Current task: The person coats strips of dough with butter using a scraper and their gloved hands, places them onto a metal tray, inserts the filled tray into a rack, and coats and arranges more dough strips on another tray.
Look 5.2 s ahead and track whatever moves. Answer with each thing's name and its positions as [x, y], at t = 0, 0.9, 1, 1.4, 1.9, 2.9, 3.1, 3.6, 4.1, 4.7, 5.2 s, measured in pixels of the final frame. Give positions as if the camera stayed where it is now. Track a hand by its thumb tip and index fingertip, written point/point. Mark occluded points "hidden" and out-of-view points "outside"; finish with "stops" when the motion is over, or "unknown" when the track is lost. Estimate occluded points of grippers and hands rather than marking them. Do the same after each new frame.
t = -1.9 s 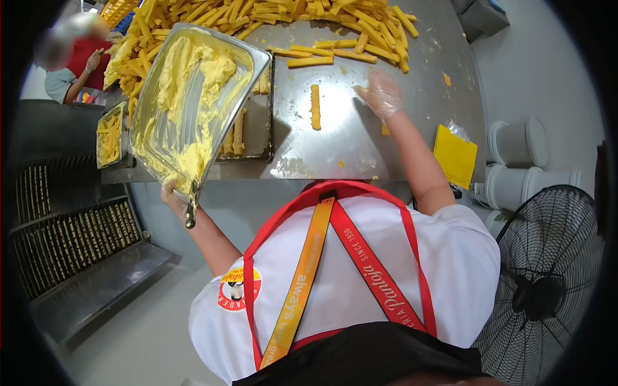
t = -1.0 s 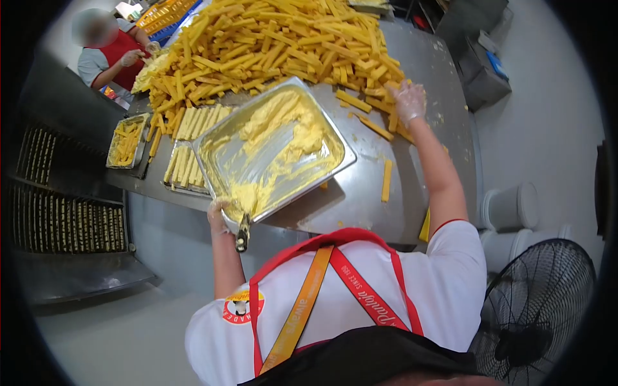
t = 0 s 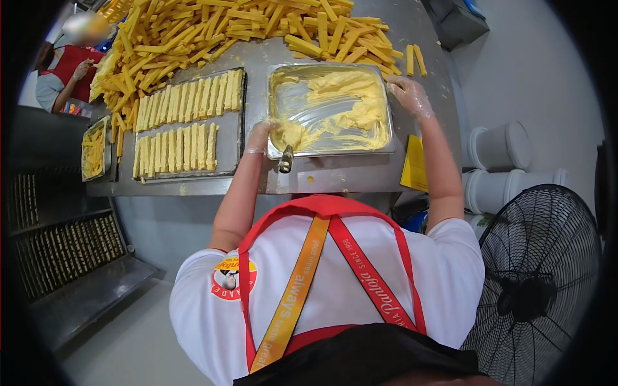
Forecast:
dark-handled butter scraper: [288, 153] [283, 158] [283, 158] [284, 157] [282, 140] [310, 77] [345, 73] [354, 87] [348, 107] [376, 134] [360, 101]
cluster of yellow dough strips: [357, 44] [330, 37] [323, 37] [292, 42] [298, 45] stops
left hand: [275, 124]/[279, 126] [272, 130]/[267, 129] [273, 131]/[267, 128] [272, 126]/[265, 122] [273, 118]/[274, 116] [272, 124]/[266, 111] [273, 123]/[267, 111] [274, 123]/[270, 111] [274, 119]/[268, 111] stops
right hand: [391, 86]/[391, 77] [349, 39]/[347, 39] [335, 39]/[336, 40] [301, 41]/[309, 30] [281, 144]/[276, 133] [303, 73]/[307, 77] [334, 71]/[338, 75] [338, 87]/[344, 90] [337, 108]/[344, 107] [368, 139]/[371, 128] [359, 104]/[357, 96]

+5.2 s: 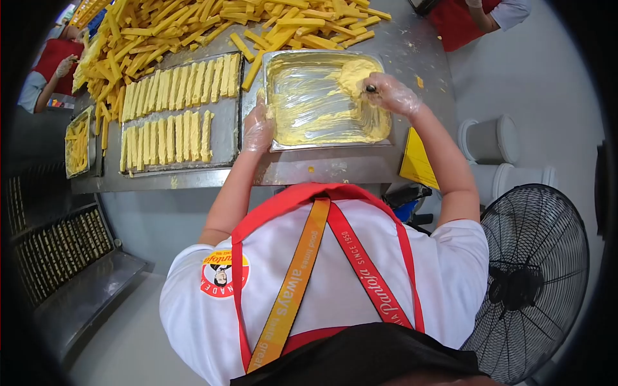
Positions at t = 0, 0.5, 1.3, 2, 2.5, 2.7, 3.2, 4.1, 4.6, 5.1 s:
dark-handled butter scraper: [368, 94] [385, 105] [358, 88] [356, 88] [353, 84] [359, 77] [360, 85] [367, 74] [377, 77] [363, 92]
yellow dough strip: hidden [279, 37] [313, 102] [309, 102] [313, 99] [321, 104] [225, 120] [216, 130] stops
yellow dough strip: [253, 70] [253, 70] [253, 70] [253, 70] [253, 70] [253, 70] [253, 70] [256, 62] [265, 61] [317, 104]
left hand: [271, 115]/[264, 99] [289, 29]/[279, 13] [302, 107]/[301, 91] [298, 109]/[292, 93] [300, 111]/[300, 102] [304, 114]/[306, 108] [224, 148]/[219, 145] [256, 78]/[253, 75] [260, 75]/[252, 71] [309, 111]/[301, 93]
right hand: [366, 96]/[365, 88] [385, 112]/[384, 104] [351, 88]/[352, 82] [354, 83]/[355, 81] [348, 82]/[346, 77] [353, 72]/[354, 72] [351, 83]/[352, 82] [362, 76]/[362, 71] [375, 75]/[379, 67] [355, 95]/[358, 89]

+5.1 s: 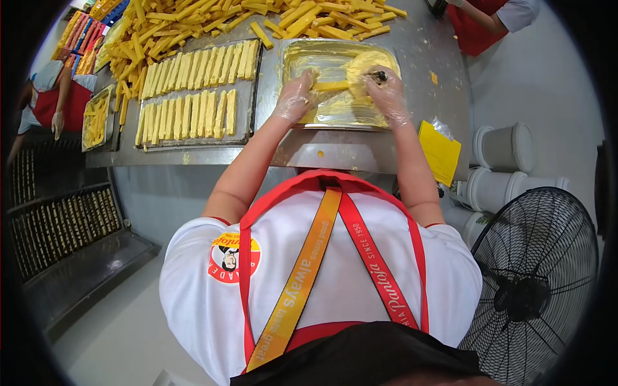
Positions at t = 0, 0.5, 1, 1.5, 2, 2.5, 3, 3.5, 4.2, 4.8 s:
dark-handled butter scraper: [374, 77] [371, 74] [369, 77] [370, 69] [371, 66] [345, 81] [354, 73] [369, 74] [384, 79] [371, 74]
yellow dough strip: [328, 87] [327, 88] [323, 91] [327, 85] [320, 94] [242, 108] stops
yellow dough strip: [262, 36] [262, 36] [262, 36] [262, 36] [262, 36] [262, 36] [262, 36] [275, 24] [321, 88] [330, 89]
left hand: [320, 93]/[314, 75] [309, 93]/[307, 73] [311, 95]/[304, 86] [311, 98]/[316, 89] [300, 107]/[303, 100] [240, 137]/[235, 136] [255, 57]/[246, 47] [275, 26]/[270, 25] [310, 97]/[308, 80] [319, 99]/[313, 73]
right hand: [366, 80]/[368, 74] [369, 70]/[369, 66] [365, 75]/[365, 70] [367, 67]/[367, 64] [364, 65]/[366, 63] [338, 82]/[341, 79] [352, 71]/[356, 63] [361, 75]/[363, 72] [379, 79]/[382, 76] [371, 69]/[369, 65]

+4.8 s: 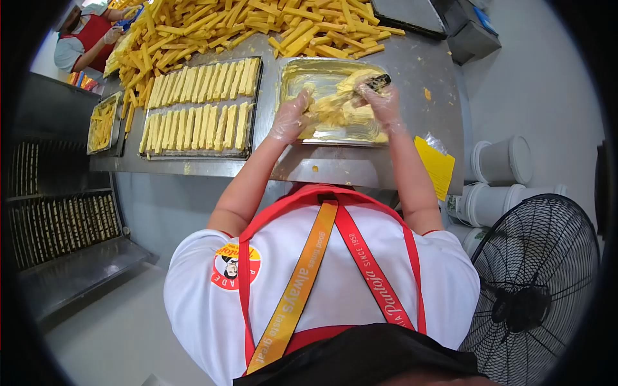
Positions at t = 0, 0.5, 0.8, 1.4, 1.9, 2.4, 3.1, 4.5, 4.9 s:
dark-handled butter scraper: [362, 91] [366, 91] [363, 97] [356, 88] [365, 100] [342, 101] [247, 153] hidden hidden
baking tray with buttered strips: [201, 105] [201, 105] [201, 105] [201, 105] [201, 105] [201, 105] [201, 105] [106, 157] [59, 202]
yellow dough strip: [230, 126] [230, 126] [230, 126] [230, 126] [230, 126] [230, 126] [230, 126] [153, 130] [72, 164]
yellow dough strip: [241, 126] [241, 126] [241, 126] [241, 126] [241, 126] [241, 126] [241, 126] [172, 114] [80, 151]
yellow dough strip: [323, 105] [323, 112] [320, 110] [321, 113] [244, 122] [240, 127] [222, 136] [129, 135] [57, 179]
left hand: [313, 115]/[308, 91] [309, 115]/[308, 93] [307, 112]/[301, 109] [309, 117]/[309, 109] [247, 138]/[240, 142] [239, 153]/[235, 148] [139, 161]/[137, 163] [100, 217]/[99, 204] [74, 248]/[70, 240]
right hand: [362, 86]/[361, 82] [362, 86]/[362, 83] [355, 93]/[356, 89] [352, 83]/[353, 80] [362, 93]/[363, 89] [340, 98]/[342, 94] [270, 137]/[262, 131] [160, 137]/[163, 129] [78, 156]/[80, 153]

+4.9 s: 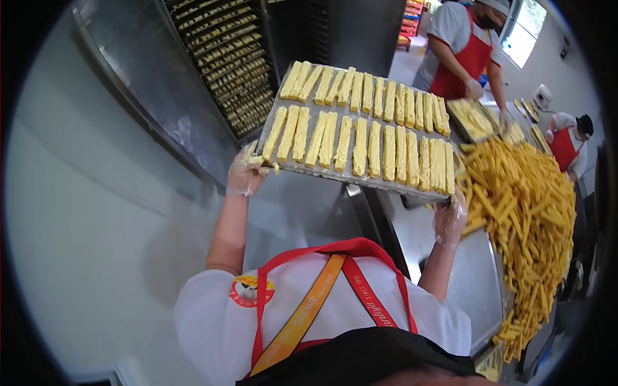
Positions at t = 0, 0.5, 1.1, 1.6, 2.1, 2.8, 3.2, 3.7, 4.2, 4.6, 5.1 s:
baking tray with buttered strips: [362, 125] [317, 34] [312, 4] [300, 2] stops
yellow dough strip: [434, 164] [370, 39] [344, 1] outside hidden hidden hidden hidden hidden hidden hidden
yellow dough strip: [441, 166] [376, 38] outside outside hidden hidden hidden hidden hidden hidden hidden
yellow dough strip: [450, 168] [365, 26] outside outside hidden hidden hidden hidden hidden hidden hidden
left hand: [261, 159]/[267, 137] [259, 58]/[262, 49] [283, 22]/[283, 19] [288, 18]/[285, 14] [263, 18]/[264, 25] [279, 62]/[282, 61] [363, 119]/[370, 111] [441, 359]/[463, 348] [503, 299]/[513, 283] [535, 224]/[542, 206] [539, 190]/[551, 189]
right hand: [457, 194]/[450, 183] [395, 57]/[395, 54] [360, 13]/[363, 9] [338, 2]/[335, 1] [296, 15]/[296, 14] [274, 64]/[271, 68] [370, 105]/[365, 104] outside outside [506, 358]/[507, 350] [553, 275]/[547, 267]

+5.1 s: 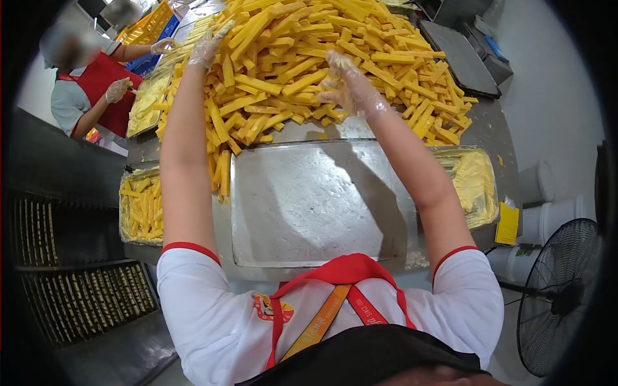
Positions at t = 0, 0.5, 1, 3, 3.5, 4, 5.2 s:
steel pan of butter: [464, 186] [464, 186] [464, 186] [464, 186] [464, 186] [463, 193] [450, 196]
dark-handled butter scraper: [460, 222] [460, 222] [460, 222] [460, 222] [457, 217] [454, 207] [488, 188]
bunch of yellow dough strips: [256, 31] [284, 48] [385, 66] [404, 106] stops
yellow dough strip: hidden hidden hidden [348, 152] [348, 160] [426, 135] hidden
left hand: [217, 47]/[224, 23] [278, 25]/[275, 17] [391, 52]/[374, 39] [357, 84]/[349, 77] [352, 145]/[325, 126] [428, 114]/[403, 96] [426, 216]/[420, 204]
right hand: [335, 57]/[329, 55] [300, 20]/[325, 26] [403, 45]/[393, 42] [483, 185]/[483, 170] [469, 228]/[457, 224] [463, 216]/[463, 207] [487, 201]/[487, 195]

